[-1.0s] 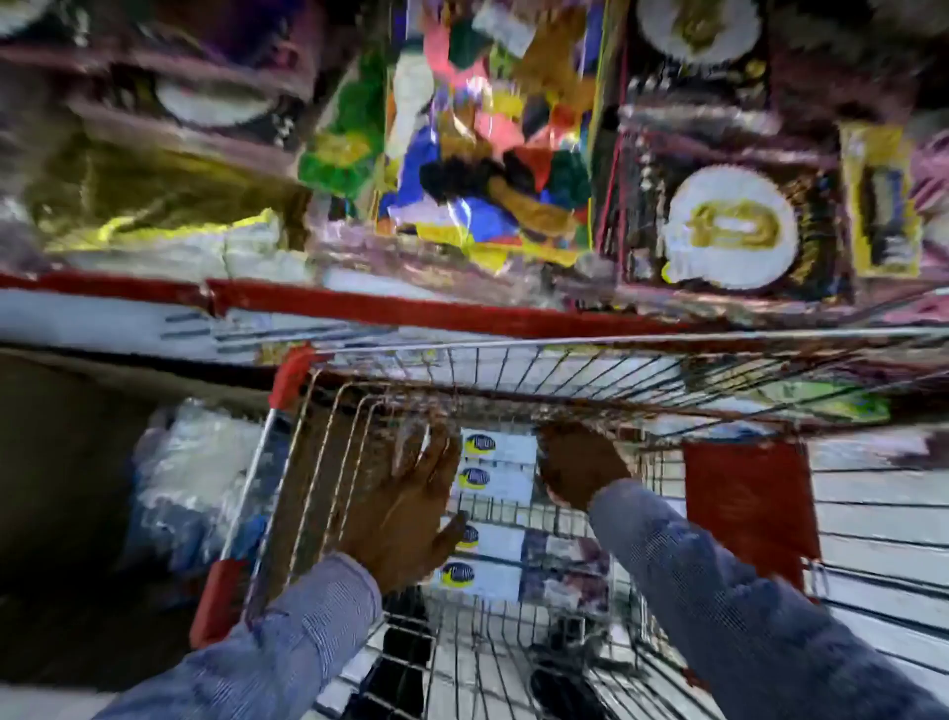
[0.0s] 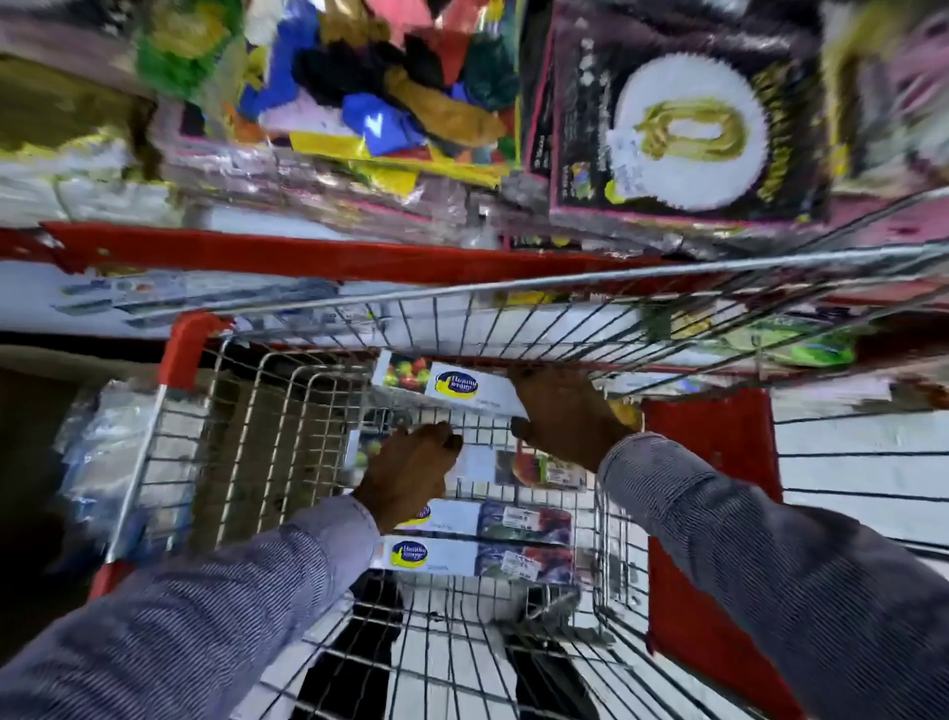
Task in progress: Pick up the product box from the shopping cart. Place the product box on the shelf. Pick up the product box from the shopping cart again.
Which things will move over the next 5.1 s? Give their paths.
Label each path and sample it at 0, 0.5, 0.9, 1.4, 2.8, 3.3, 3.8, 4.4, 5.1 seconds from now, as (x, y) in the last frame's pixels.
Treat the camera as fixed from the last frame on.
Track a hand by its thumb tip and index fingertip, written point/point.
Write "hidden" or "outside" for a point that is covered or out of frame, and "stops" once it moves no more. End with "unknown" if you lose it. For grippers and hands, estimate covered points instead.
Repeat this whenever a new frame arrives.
white cling film box with fruit pictures: (469, 463) (536, 393) hidden hidden hidden hidden hidden hidden hidden
white cling film box with purple end: (474, 520) (474, 520) (474, 520) (474, 520) (474, 520) (474, 520) (474, 520) (457, 510) (471, 449)
left hand: (411, 493)/(433, 451) (407, 599)/(422, 237) unknown

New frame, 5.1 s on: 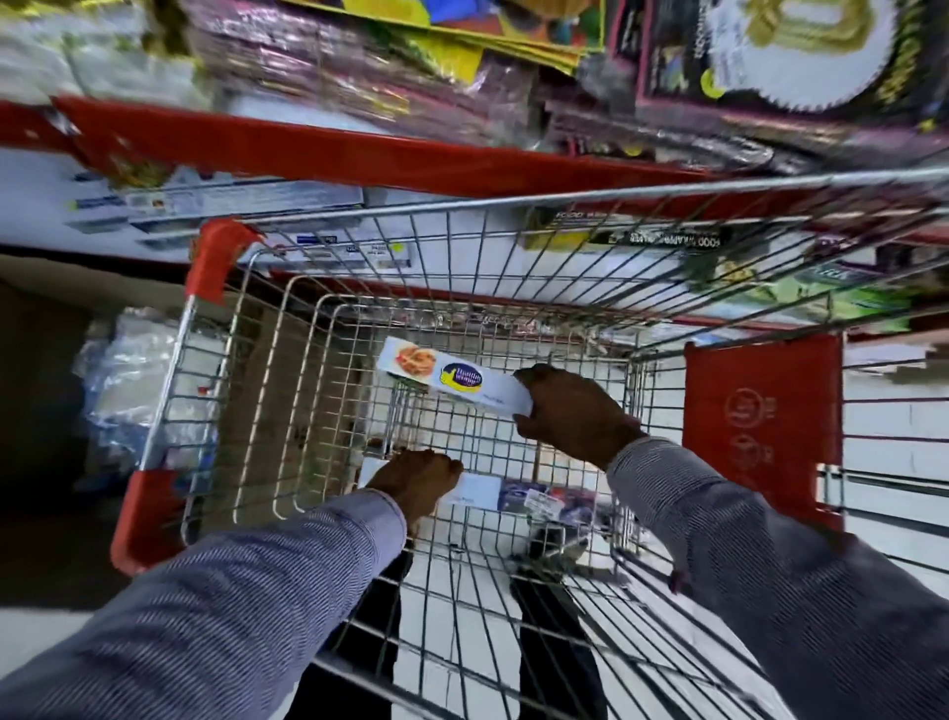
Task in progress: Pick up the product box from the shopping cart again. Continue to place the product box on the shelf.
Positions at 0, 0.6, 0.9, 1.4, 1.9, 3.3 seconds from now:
white cling film box with purple end: (480, 493) (512, 382) hidden hidden hidden hidden
left hand: (425, 486)/(446, 464) (351, 518)/(385, 323) unknown

